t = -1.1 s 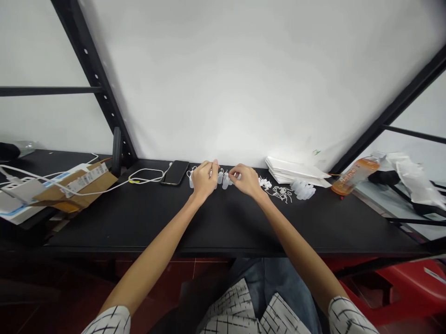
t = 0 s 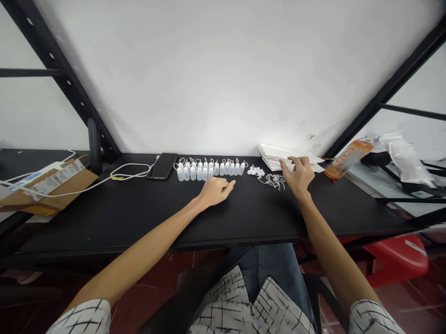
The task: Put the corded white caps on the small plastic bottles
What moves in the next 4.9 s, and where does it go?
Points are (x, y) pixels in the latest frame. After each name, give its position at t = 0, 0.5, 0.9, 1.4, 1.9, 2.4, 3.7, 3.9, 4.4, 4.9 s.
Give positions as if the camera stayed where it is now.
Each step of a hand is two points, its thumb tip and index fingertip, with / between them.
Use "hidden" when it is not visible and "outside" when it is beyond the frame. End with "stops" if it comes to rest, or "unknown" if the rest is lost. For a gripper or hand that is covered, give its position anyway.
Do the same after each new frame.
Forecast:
small translucent plastic bottle: hidden hidden (296, 176) (236, 179) (229, 183) (209, 163) (228, 185) stops
white cap cord: hidden hidden hidden hidden hidden hidden (257, 177) (252, 178) (255, 177) (236, 185)
tangled white cords: hidden hidden hidden hidden hidden hidden (259, 188) (249, 188) (250, 190) hidden
left hand: (236, 182)/(228, 195) (233, 181)/(226, 195) (233, 181)/(226, 195) (233, 188)/(234, 178) (232, 186)/(232, 180) (214, 161)/(210, 160) (228, 185)/(227, 184) (229, 187)/(226, 187) (229, 187)/(227, 187) (232, 188)/(232, 184)
right hand: (282, 160)/(288, 158) (296, 173)/(299, 176) (294, 170)/(293, 174) (244, 178)/(238, 174) (253, 171)/(250, 170) (255, 179)/(259, 182) (256, 174)/(255, 174) (249, 177)/(249, 177) (256, 175)/(254, 174) (237, 185)/(236, 184)

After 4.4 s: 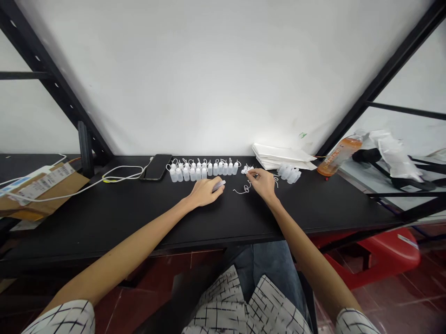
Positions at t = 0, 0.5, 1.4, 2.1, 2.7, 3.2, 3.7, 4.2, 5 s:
white cap cord: (249, 176) (229, 185) stops
left hand: (223, 186)/(220, 187) (225, 188)/(225, 184) (229, 193)/(227, 190) (227, 189)/(226, 188) (226, 188)/(228, 186) (225, 190)/(229, 184) stops
right hand: (249, 174)/(248, 173) (230, 184)/(229, 183) (228, 187)/(226, 185) (229, 188)/(226, 186) (229, 186)/(228, 183) (228, 186)/(227, 184) (228, 187)/(227, 183) (228, 188)/(226, 186) (231, 186)/(229, 185)

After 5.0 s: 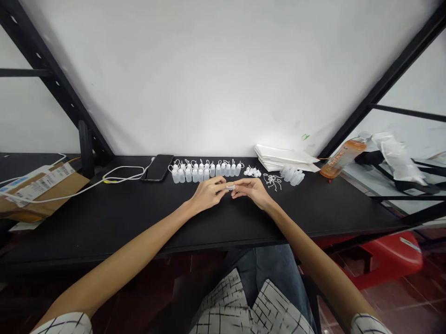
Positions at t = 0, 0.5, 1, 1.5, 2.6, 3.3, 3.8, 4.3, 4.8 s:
white cap cord: (232, 188) (230, 194) (232, 198) (235, 193) (234, 185) (231, 188) (228, 191) hidden hidden
white nozzle cap: hidden hidden hidden hidden hidden (258, 173) (263, 174) (240, 176) (226, 180)
left hand: (227, 188)/(234, 185) (227, 190)/(232, 186) (228, 191)/(233, 185) (228, 188)/(231, 183) (226, 185)/(226, 181) (226, 187)/(223, 186) (227, 189)/(225, 186) (227, 183)/(227, 188) (221, 178)/(225, 189)
right hand: (235, 188)/(233, 186) (233, 188)/(229, 187) (233, 189)/(232, 189) (235, 187)/(233, 184) (237, 182)/(234, 181) (259, 176)/(257, 170) (263, 171)/(260, 171) (244, 172)/(243, 174) (230, 174)/(231, 177)

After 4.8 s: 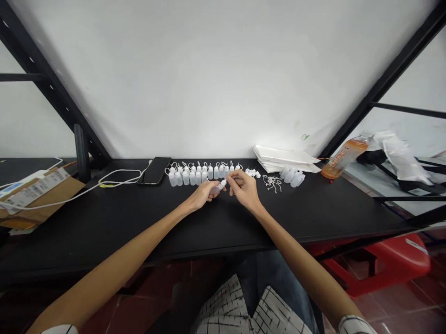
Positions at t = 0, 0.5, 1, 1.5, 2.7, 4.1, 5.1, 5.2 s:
left hand: (219, 181)/(224, 192) (220, 187)/(223, 193) (217, 189)/(228, 186) (222, 189)/(229, 187) (224, 192)/(227, 187) stops
right hand: (228, 177)/(229, 180) (226, 183)/(225, 181) (224, 186)/(222, 184) (227, 181)/(233, 193) (228, 182)/(235, 196) (228, 182)/(237, 194) (227, 184)/(230, 191) (227, 184)/(231, 192)

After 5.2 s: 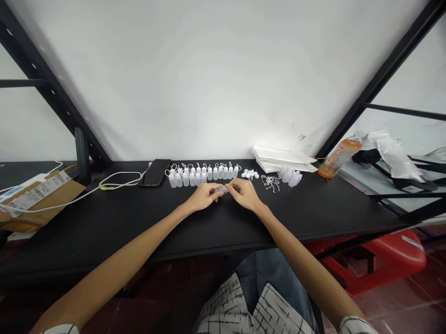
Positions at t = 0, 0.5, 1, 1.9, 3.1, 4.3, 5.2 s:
right hand: (226, 185)/(230, 192) (227, 183)/(230, 192) (227, 184)/(232, 193) (229, 186)/(237, 194) (228, 182)/(229, 179) (234, 175)/(235, 178) (230, 178)/(232, 181)

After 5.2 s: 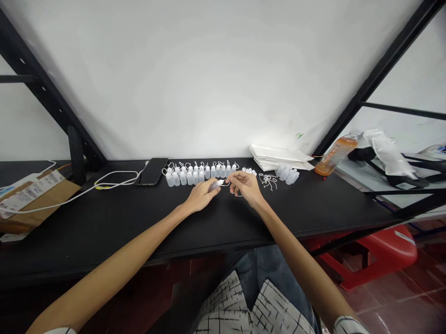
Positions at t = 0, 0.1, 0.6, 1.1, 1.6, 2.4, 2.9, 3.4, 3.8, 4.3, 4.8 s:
small translucent plastic bottle: (215, 186) (215, 186) (215, 186) (215, 186) (215, 186) (216, 187) (217, 187) (218, 185) (217, 184) (220, 179) (209, 178)
white cap cord: (225, 186) (225, 186) (225, 186) (225, 186) (225, 186) (226, 186) (226, 186) (225, 185) (226, 183) (226, 173) (214, 171)
white nozzle cap: (220, 182) (220, 183) (220, 183) (221, 184) (221, 183) (222, 184) (222, 184) (222, 183) (222, 181) (224, 172) (211, 172)
left hand: (220, 188)/(219, 188) (220, 188)/(219, 189) (220, 188)/(218, 190) (220, 188)/(219, 190) (220, 188)/(220, 187) (221, 188)/(222, 188) (223, 188)/(222, 189) (223, 186)/(221, 189) (224, 185)/(224, 186) (213, 179)/(213, 177) (186, 159)/(190, 167)
right hand: (228, 177)/(230, 180) (228, 177)/(229, 180) (228, 177)/(230, 181) (226, 179)/(229, 182) (228, 178)/(230, 181) (228, 178)/(230, 182) (226, 178)/(228, 182) (224, 178)/(226, 182) (228, 175)/(226, 178) (227, 166)/(227, 169) (214, 168)/(212, 170)

